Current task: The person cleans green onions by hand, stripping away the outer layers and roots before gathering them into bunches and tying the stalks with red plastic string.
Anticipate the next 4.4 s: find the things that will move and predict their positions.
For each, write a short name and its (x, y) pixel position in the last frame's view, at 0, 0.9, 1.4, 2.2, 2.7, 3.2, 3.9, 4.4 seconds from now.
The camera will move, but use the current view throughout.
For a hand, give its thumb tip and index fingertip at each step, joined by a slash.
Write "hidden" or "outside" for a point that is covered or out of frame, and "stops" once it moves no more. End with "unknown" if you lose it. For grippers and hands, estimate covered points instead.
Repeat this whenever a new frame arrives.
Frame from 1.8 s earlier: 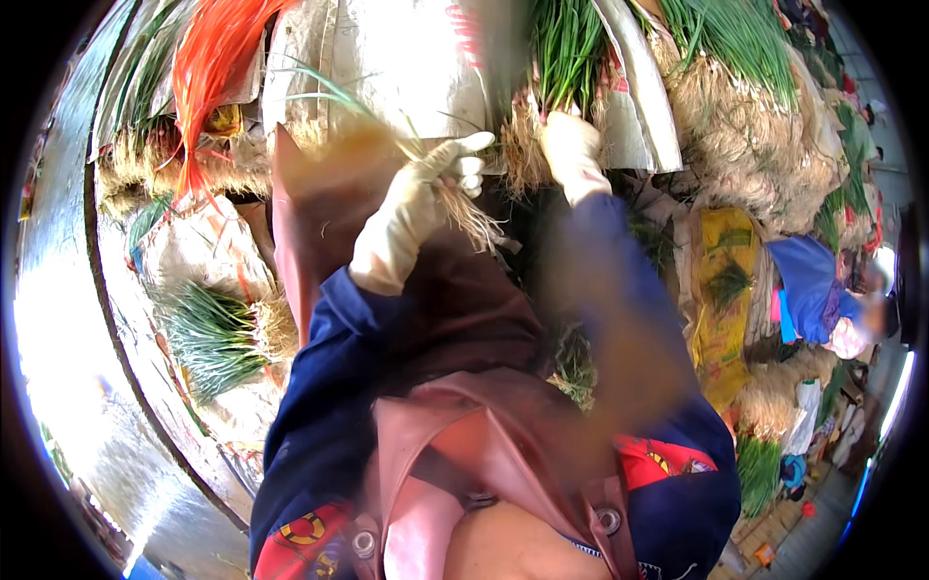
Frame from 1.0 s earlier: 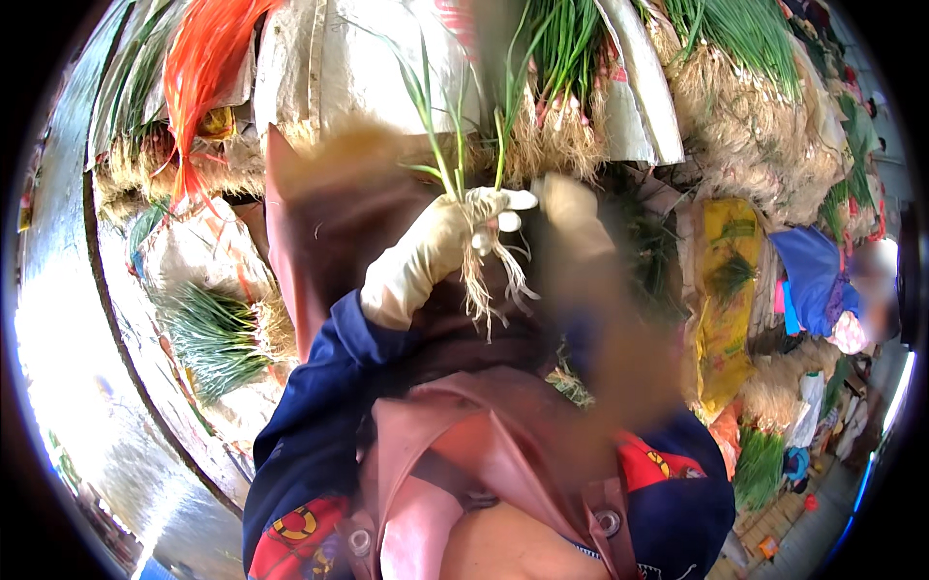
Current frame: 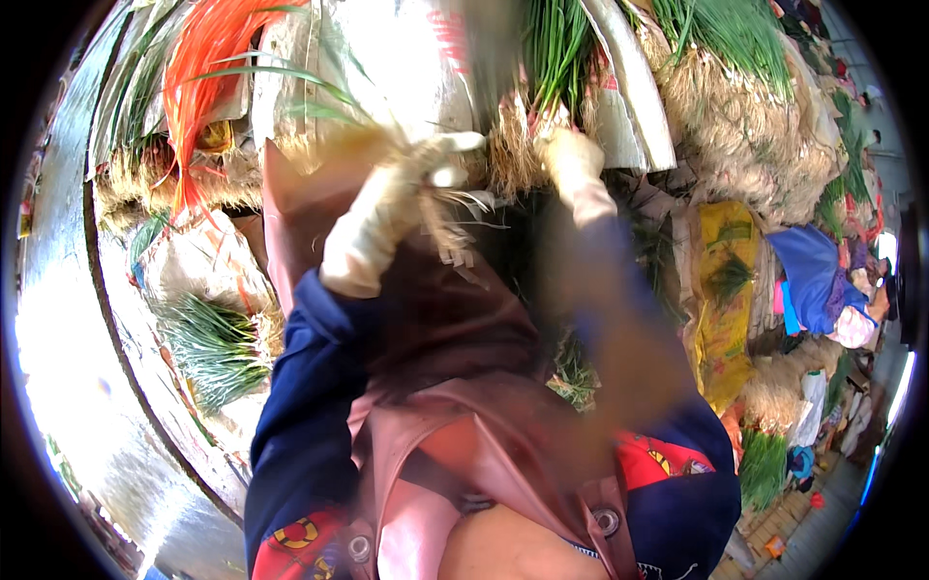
bunch of green onions: (395, 142) (479, 167) (395, 164) (466, 182) (451, 170) (477, 184) (422, 209) (473, 164)
left hand: (445, 140)/(458, 133) (515, 175)/(524, 182) (408, 167)/(420, 182) (497, 191)/(512, 174) (473, 165)/(490, 191) (523, 203)/(523, 197) (439, 227)/(460, 217) (513, 173)/(522, 170)
right hand: (534, 140)/(550, 145) (531, 143)/(524, 156) (566, 190)/(575, 207) (518, 150)/(496, 168) (565, 133)/(584, 148) (512, 160)/(528, 168) (580, 221)/(599, 230) (514, 204)/(523, 197)

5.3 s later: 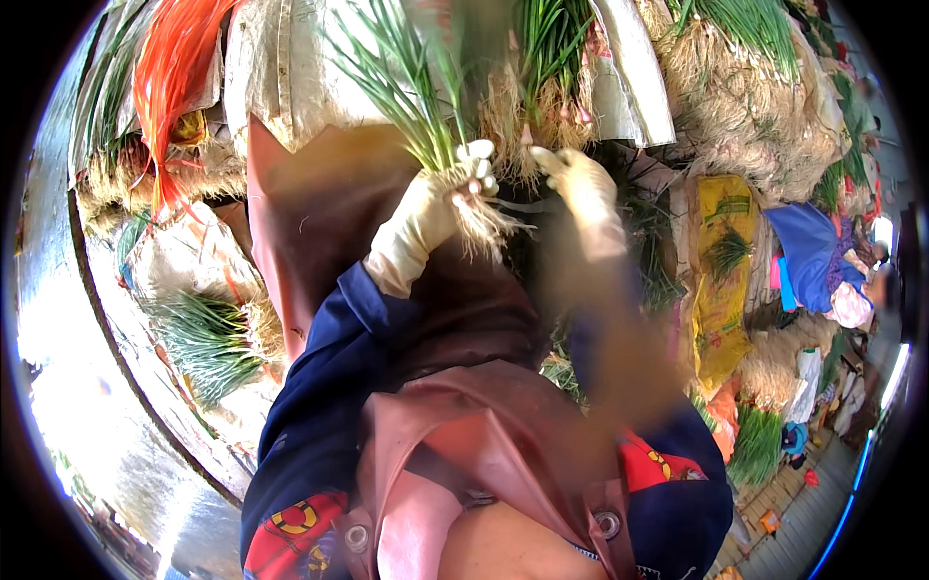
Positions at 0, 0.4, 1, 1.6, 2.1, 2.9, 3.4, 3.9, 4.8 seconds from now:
bunch of green onions: (438, 152) (458, 150) (465, 161) (444, 183) (474, 182) (461, 139) (485, 139) (459, 172) (438, 187)
left hand: (472, 159)/(488, 146) (500, 162)/(503, 160) (506, 176)/(522, 181) (491, 209)/(481, 218) (497, 218)/(511, 223) (496, 163)/(492, 167) (523, 164)/(518, 174) (497, 202)/(506, 195) (471, 219)/(494, 193)
right hand: (541, 155)/(550, 170) (505, 186)/(512, 180) (516, 139)/(516, 148) (499, 174)/(515, 188) (581, 156)/(579, 166) (502, 170)/(521, 179) (543, 124)/(541, 137) (534, 139)/(513, 134) (538, 203)/(551, 210)

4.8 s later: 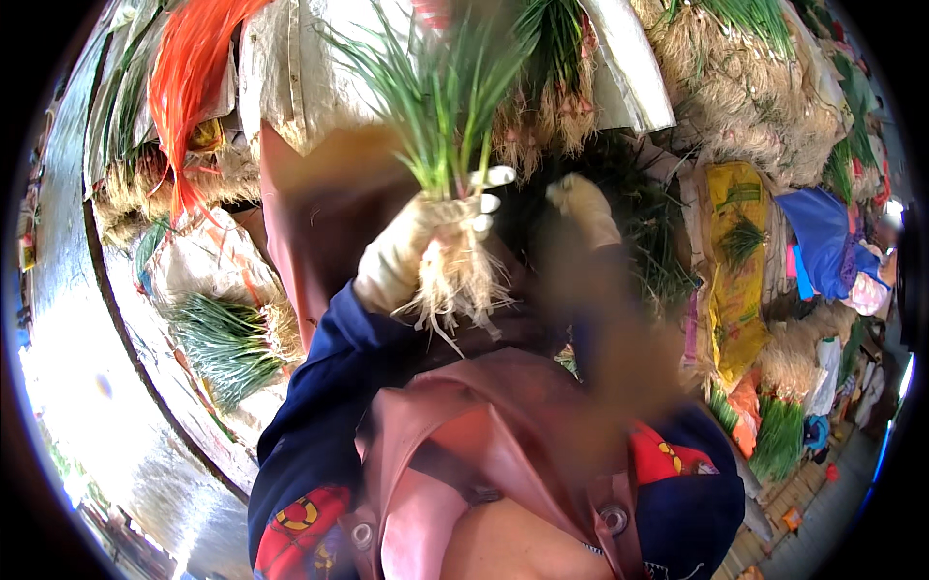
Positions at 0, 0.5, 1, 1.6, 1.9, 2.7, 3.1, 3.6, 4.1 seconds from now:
bunch of green onions: (444, 174) (445, 159) (454, 156) (425, 137) (443, 150) (291, 105) (412, 122) (416, 143) (372, 141)
single green onion: hidden hidden hidden hidden hidden (519, 26) (512, 46) (463, 72) (412, 72)
left hand: (476, 202)/(498, 178) (476, 177)/(484, 169) (487, 171)/(505, 173) (461, 143)/(471, 150) (476, 169)/(479, 181) (319, 144)/(326, 118) (455, 128)/(472, 117) (447, 156)/(467, 141) (405, 146)/(429, 127)
right hand: (548, 194)/(561, 200) (507, 183)/(504, 181) (513, 130)/(510, 137) (516, 148)/(527, 148) (506, 156)/(499, 174) (515, 73)/(540, 83) (536, 113)/(545, 107) (471, 103)/(439, 113) (539, 189)/(557, 187)

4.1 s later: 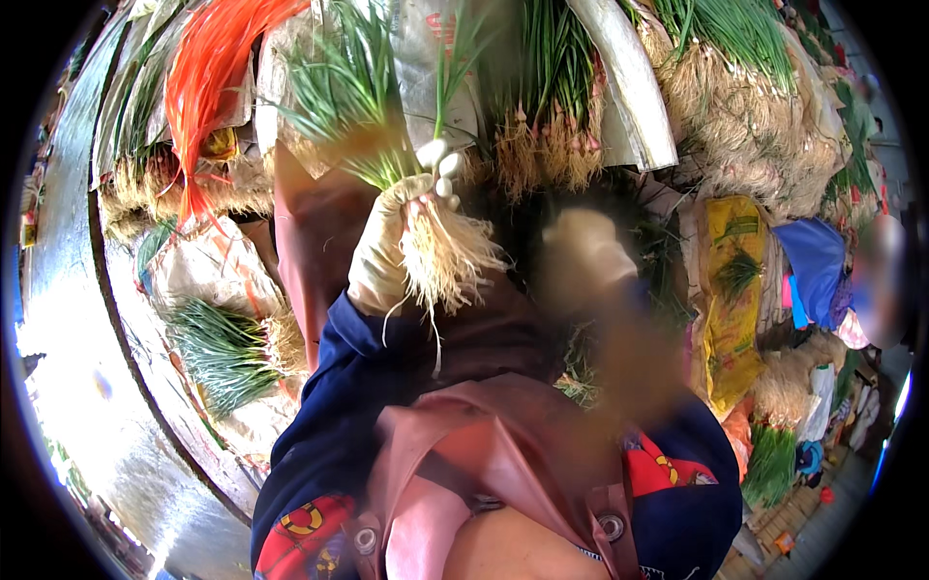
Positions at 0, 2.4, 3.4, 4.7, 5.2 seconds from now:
bunch of green onions: (395, 167) (412, 164) (446, 185) (465, 180) (446, 185)
left hand: (427, 175)/(450, 158) (431, 180)/(455, 153) (483, 205)/(506, 204) (486, 201)/(502, 199) (479, 203)/(497, 186)
right hand: (547, 224)/(565, 223) (681, 106)/(690, 100) (508, 160)/(500, 156) (533, 185)/(526, 174) (530, 165)/(525, 176)

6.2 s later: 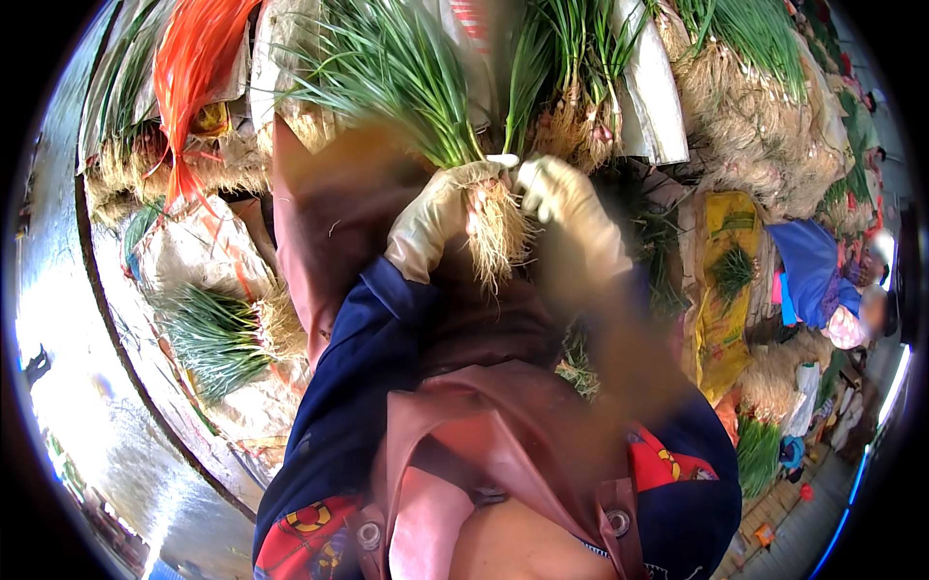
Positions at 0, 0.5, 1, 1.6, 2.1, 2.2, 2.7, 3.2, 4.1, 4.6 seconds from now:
bunch of green onions: (456, 148) (454, 151) (449, 159) (459, 160) (449, 161) (455, 157) (470, 159) (463, 155) (463, 169) (459, 167)
left hand: (492, 163)/(511, 161) (486, 166)/(504, 158) (475, 180)/(487, 170) (486, 176)/(505, 172) (474, 181)/(501, 167) (474, 177)/(497, 172) (494, 176)/(518, 166) (479, 166)/(500, 172) (482, 179)/(502, 182) (460, 186)/(486, 171)
right hand: (533, 164)/(526, 170) (513, 131)/(518, 138) (547, 170)/(550, 173) (507, 139)/(501, 145) (548, 130)/(563, 130) (561, 87)/(585, 97) (534, 130)/(548, 129) (497, 136)/(494, 137) (526, 196)/(524, 179) (558, 165)/(549, 149)

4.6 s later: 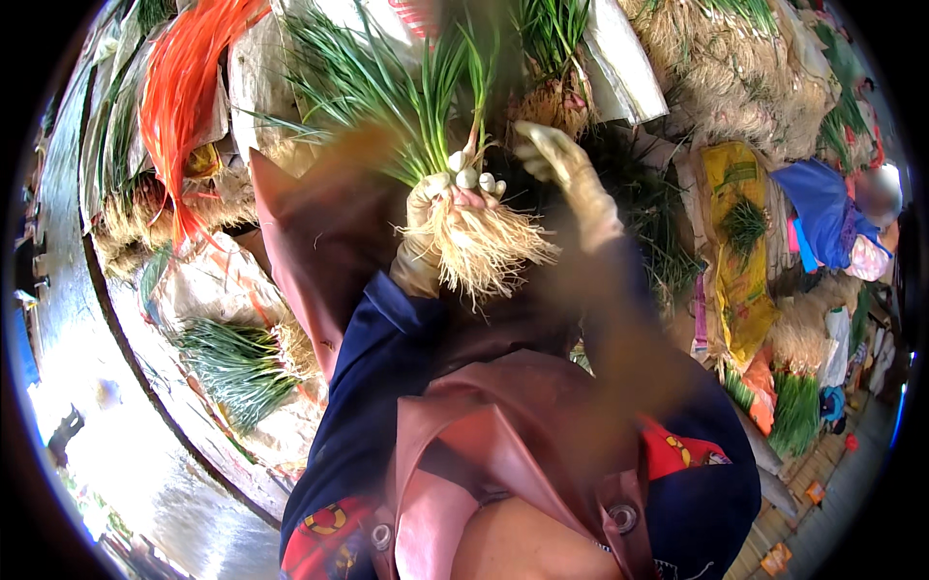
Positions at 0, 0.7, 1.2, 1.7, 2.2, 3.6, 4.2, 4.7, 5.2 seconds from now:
single green onion: hidden hidden hidden hidden hidden hidden (509, 40) (455, 91) (460, 90)
left hand: (440, 178)/(462, 158) (439, 189)/(460, 171) (437, 200)/(454, 191) (445, 195)/(466, 180) (461, 193)/(487, 183) (457, 163)/(480, 155) (452, 159)/(474, 139) stops
right hand: (539, 141)/(528, 128) (529, 118)/(540, 123) (571, 106)/(568, 109) (565, 149)/(563, 163) (494, 157)/(505, 158) (493, 121)/(481, 109) (525, 102)/(543, 98) (472, 97)/(472, 114) (470, 106)/(470, 112)

